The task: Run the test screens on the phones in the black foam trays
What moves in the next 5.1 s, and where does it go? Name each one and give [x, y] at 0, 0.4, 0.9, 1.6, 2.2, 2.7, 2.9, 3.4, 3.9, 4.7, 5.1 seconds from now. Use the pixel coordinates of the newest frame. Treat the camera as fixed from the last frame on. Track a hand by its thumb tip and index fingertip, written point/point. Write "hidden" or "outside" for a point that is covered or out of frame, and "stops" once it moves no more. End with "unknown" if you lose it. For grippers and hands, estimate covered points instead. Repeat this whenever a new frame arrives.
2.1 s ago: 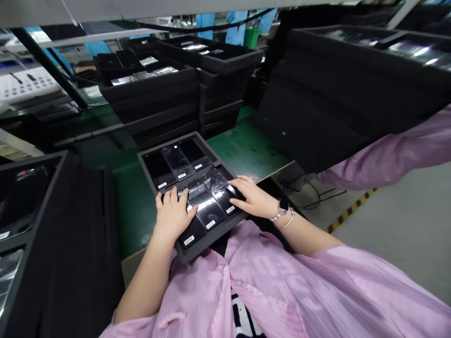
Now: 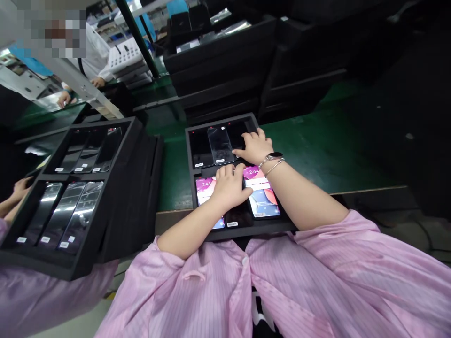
left hand: [246, 188]/[243, 168] [229, 161]/[221, 143] [210, 138]/[210, 132] [210, 141]/[205, 127] [212, 143]/[206, 130] [225, 141]/[226, 132] [233, 148]/[230, 135] [238, 150]/[234, 139] [222, 161]/[221, 156] [211, 158]/[200, 152] [226, 156]/[220, 149]
right hand: [233, 150]/[241, 136] [236, 150]/[242, 134] [224, 148]/[230, 142] [220, 158]/[229, 141] [220, 162]/[225, 139] [223, 158]/[229, 135] [229, 153]/[233, 131] [239, 145]/[245, 127] [253, 153]/[249, 139] [240, 155]/[239, 147] [251, 146]/[247, 138]

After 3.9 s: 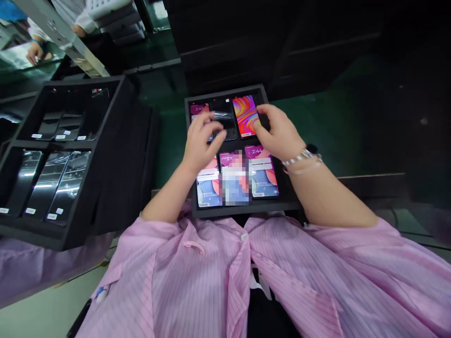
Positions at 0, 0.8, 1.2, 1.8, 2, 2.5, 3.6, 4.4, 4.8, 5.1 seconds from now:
left hand: [222, 136]/[221, 131] [209, 134]/[197, 127] [226, 133]/[219, 125] [206, 127]/[195, 118] [205, 126]/[195, 118] [200, 127]/[196, 122] [205, 180]/[207, 174] [191, 128]/[178, 107] [212, 200]/[201, 174] [215, 197]/[205, 176]
right hand: [257, 129]/[253, 113] [241, 132]/[241, 124] [255, 122]/[251, 113] [245, 134]/[236, 130] [251, 128]/[245, 123] [257, 123]/[250, 123] [259, 181]/[251, 170] [239, 131]/[234, 108] [237, 200]/[232, 181] [225, 206]/[227, 179]

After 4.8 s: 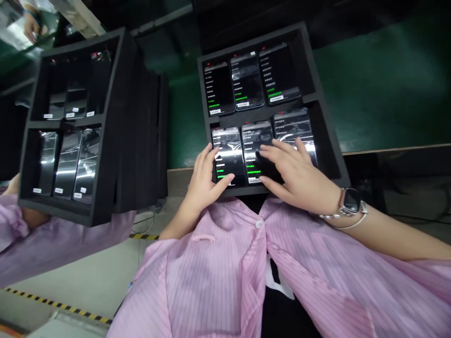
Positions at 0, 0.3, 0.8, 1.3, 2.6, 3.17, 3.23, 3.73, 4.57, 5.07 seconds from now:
left hand: [233, 177]/[220, 148] [236, 173]/[223, 151] [228, 164]/[217, 137] [217, 92]/[206, 84] [239, 187]/[236, 169] [239, 178]/[236, 158] [238, 166]/[233, 142] [224, 105]/[218, 93] [194, 89]/[195, 88] [194, 98]/[196, 93]
right hand: [263, 176]/[257, 154] [248, 183]/[250, 153] [278, 164]/[285, 131] [270, 80]/[264, 69] [290, 174]/[275, 164] [328, 146]/[314, 142] [335, 129]/[322, 122] [293, 81]/[277, 80] [303, 66]/[299, 66] [293, 72]/[292, 69]

